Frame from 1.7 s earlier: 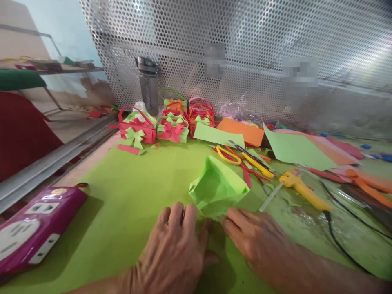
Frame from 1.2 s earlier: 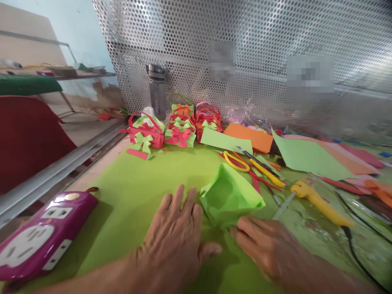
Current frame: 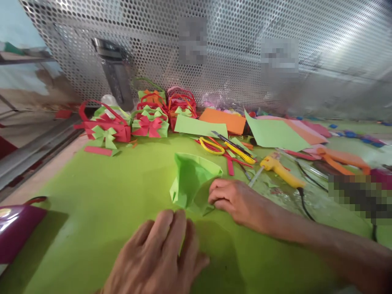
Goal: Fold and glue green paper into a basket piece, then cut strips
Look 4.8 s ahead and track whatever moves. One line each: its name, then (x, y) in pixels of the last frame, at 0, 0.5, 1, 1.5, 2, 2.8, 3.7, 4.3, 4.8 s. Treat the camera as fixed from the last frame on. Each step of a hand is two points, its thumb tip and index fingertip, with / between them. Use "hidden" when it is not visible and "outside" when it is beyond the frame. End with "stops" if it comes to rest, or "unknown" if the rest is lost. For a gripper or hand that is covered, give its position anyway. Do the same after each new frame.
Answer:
left hand: (198, 245)/(192, 226) (215, 281)/(199, 237) (221, 281)/(203, 232) (226, 288)/(205, 230) (230, 285)/(206, 227) (229, 291)/(209, 220) (230, 289)/(207, 225) (220, 266)/(203, 225) (215, 251)/(204, 217)
right hand: (215, 202)/(212, 212) (212, 208)/(210, 212) (212, 204)/(213, 212) (214, 207)/(212, 210) (213, 205)/(213, 208) (220, 202)/(220, 207) stops

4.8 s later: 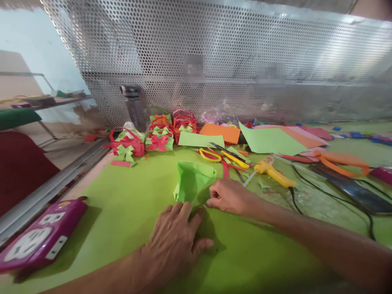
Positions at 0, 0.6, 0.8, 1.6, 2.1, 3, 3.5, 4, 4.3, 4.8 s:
folded green paper basket piece: (194, 183) (195, 182) (195, 183) (194, 185) (191, 180) (214, 166) (219, 161) (214, 168) stops
left hand: (212, 241)/(204, 214) (214, 242)/(203, 216) (213, 240)/(203, 215) (200, 235)/(193, 238) (191, 208)/(191, 189) (205, 170)/(202, 175) (214, 175)/(210, 182) (213, 177)/(197, 188) (215, 173)/(204, 185) (216, 167)/(211, 172)
right hand: (209, 202)/(216, 205) (206, 201)/(216, 206) (209, 204)/(215, 204) (214, 200)/(216, 205) (206, 188)/(203, 194) (224, 164)/(226, 167) (226, 160)/(227, 159) (218, 168)/(219, 167) (226, 163)/(225, 150) (221, 168)/(215, 160)

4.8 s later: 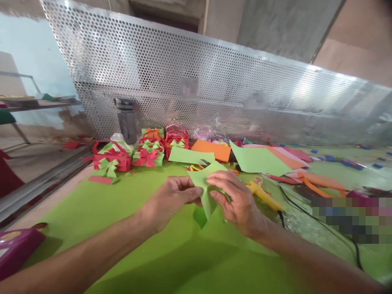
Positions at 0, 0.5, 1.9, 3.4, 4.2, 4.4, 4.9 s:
folded green paper basket piece: (206, 191) (206, 192) (209, 196) (209, 190) (209, 190) (209, 190) (207, 182)
left hand: (206, 191)/(200, 196) (208, 189)/(201, 193) (210, 194)/(204, 192) (211, 198)/(212, 189) (208, 195)/(213, 195) (206, 193)/(212, 198) (203, 190)/(206, 201)
right hand: (211, 192)/(205, 182) (212, 192)/(207, 185) (209, 196)/(205, 190) (218, 189)/(217, 194) (217, 194)/(217, 198) (215, 195)/(214, 197) (213, 194)/(211, 199)

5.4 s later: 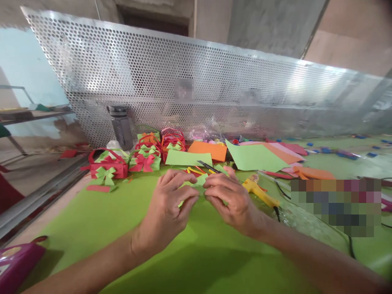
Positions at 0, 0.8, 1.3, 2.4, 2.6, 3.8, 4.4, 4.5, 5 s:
folded green paper basket piece: (200, 185) (202, 186) (203, 185) (173, 172) (166, 172) (156, 185) stops
yellow hot glue gun: (259, 192) (259, 192) (259, 192) (255, 187) (260, 177) (212, 204) (209, 205) stops
left hand: (195, 192)/(200, 199) (197, 191)/(194, 190) (198, 193)/(203, 197) (176, 179)/(179, 184) (166, 182)/(169, 186) (154, 199)/(163, 199) (159, 205)/(164, 203) stops
right hand: (209, 195)/(204, 199) (213, 190)/(211, 195) (211, 192)/(208, 196) (262, 190)/(255, 182) (265, 183)/(258, 173) (219, 236)/(210, 221) (217, 232)/(216, 225) (216, 231)/(215, 226) (215, 230)/(212, 226)

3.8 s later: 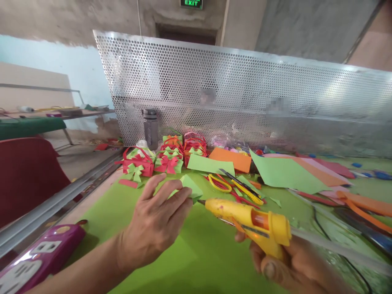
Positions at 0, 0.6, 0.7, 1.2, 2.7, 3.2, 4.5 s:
yellow hot glue gun: (252, 222) (247, 222) (245, 222) (245, 220) stops
left hand: (186, 204)/(193, 205) (190, 211)/(193, 209) stops
right hand: (258, 261)/(240, 238) (254, 256)/(248, 245) (253, 254)/(246, 245) (251, 252)/(244, 245) (249, 245)/(253, 251) (249, 246)/(248, 247) (250, 249)/(248, 249)

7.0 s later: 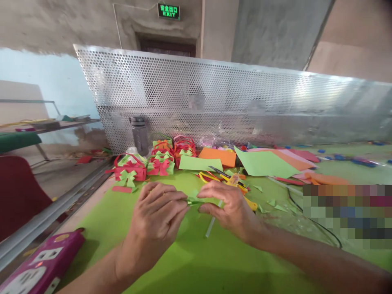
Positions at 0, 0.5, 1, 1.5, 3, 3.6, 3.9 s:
folded green paper basket piece: (196, 199) (191, 202) (192, 201) (193, 199) (207, 214) (218, 247) (222, 253)
left hand: (187, 204)/(191, 211) (190, 208)/(192, 201) (189, 207)/(194, 214) (189, 209)/(194, 214) (163, 182)/(172, 176) (188, 215)/(200, 206) (193, 225)/(197, 232)
right hand: (197, 208)/(195, 200) (197, 208)/(199, 215) (199, 208)/(194, 214) (199, 208)/(194, 215) (212, 174)/(212, 180) (198, 192)/(204, 200) (193, 196)/(201, 205)

